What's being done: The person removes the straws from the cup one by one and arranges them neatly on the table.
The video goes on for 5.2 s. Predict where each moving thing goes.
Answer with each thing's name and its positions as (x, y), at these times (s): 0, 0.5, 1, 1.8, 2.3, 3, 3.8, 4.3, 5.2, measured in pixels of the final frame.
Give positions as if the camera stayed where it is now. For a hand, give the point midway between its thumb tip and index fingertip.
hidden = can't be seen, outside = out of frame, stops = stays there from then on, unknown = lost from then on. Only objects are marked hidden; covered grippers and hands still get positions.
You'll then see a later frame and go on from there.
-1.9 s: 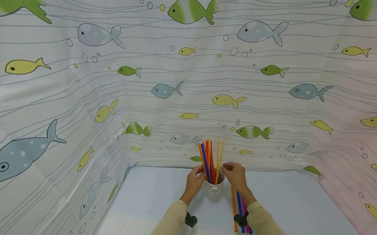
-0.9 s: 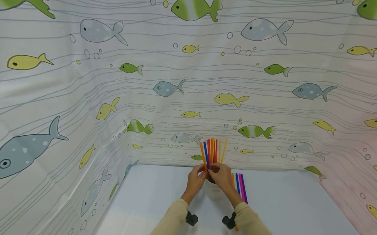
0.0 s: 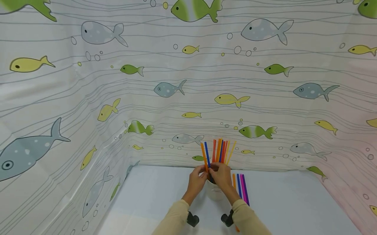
blue straw: (209, 164) (209, 164) (210, 163) (220, 149) (236, 143) (250, 164) (255, 192) (253, 198) (252, 202)
right hand: (206, 167) (206, 168) (207, 166) (217, 150) (233, 142) (247, 160) (253, 186) (251, 192) (249, 196)

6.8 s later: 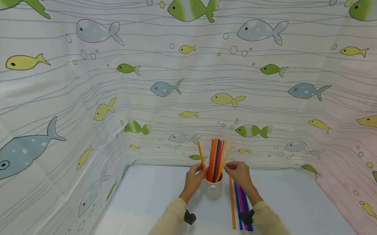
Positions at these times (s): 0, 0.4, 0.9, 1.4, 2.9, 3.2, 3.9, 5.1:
orange straw: (203, 165) (204, 165) (204, 164) (204, 164) (208, 157) (214, 150) (235, 155) (253, 192)
right hand: (222, 168) (209, 167) (203, 166) (202, 167) (205, 158) (210, 150) (232, 152) (249, 187)

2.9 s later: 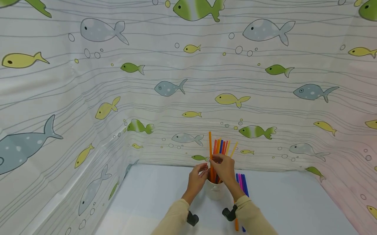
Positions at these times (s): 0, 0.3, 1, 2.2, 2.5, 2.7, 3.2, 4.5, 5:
orange straw: (211, 158) (219, 152) (243, 159) (264, 198) (261, 203) (258, 205) (252, 204) (256, 197) (256, 197)
right hand: (208, 159) (214, 151) (236, 153) (252, 189) (251, 192) (251, 195) (250, 198) (249, 193) (240, 180)

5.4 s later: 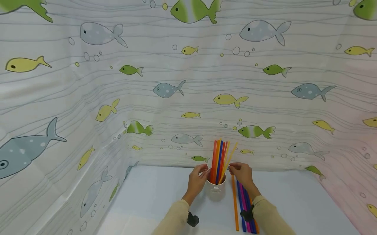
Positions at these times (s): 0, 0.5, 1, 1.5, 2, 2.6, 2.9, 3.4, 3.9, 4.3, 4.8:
blue straw: (219, 164) (219, 164) (219, 164) (217, 163) (217, 163) (219, 163) (219, 162) (220, 163) (223, 158) (231, 151) (244, 159)
right hand: (227, 167) (220, 164) (218, 165) (213, 163) (211, 164) (215, 163) (216, 162) (216, 162) (220, 156) (229, 146) (241, 152)

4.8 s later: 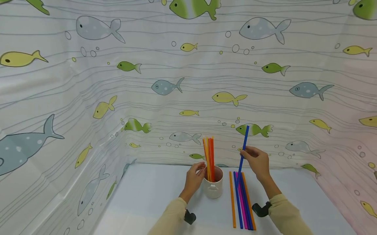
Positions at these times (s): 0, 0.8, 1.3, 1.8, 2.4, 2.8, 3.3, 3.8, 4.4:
blue straw: (242, 157) (251, 184) (254, 193) (254, 196) (255, 197) (255, 197) (255, 198) (250, 194) (250, 194)
right hand: (239, 150) (248, 174) (250, 183) (249, 187) (247, 188) (247, 190) (248, 191) (249, 189) (234, 170)

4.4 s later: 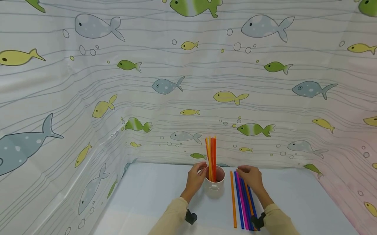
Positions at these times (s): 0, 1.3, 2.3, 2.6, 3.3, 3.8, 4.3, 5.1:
red straw: (216, 161) (215, 161) (217, 159) (220, 157) (236, 146) (244, 154) (249, 169) (255, 188)
right hand: (235, 170) (211, 162) (213, 158) (217, 154) (234, 139) (242, 147) (247, 160) (251, 178)

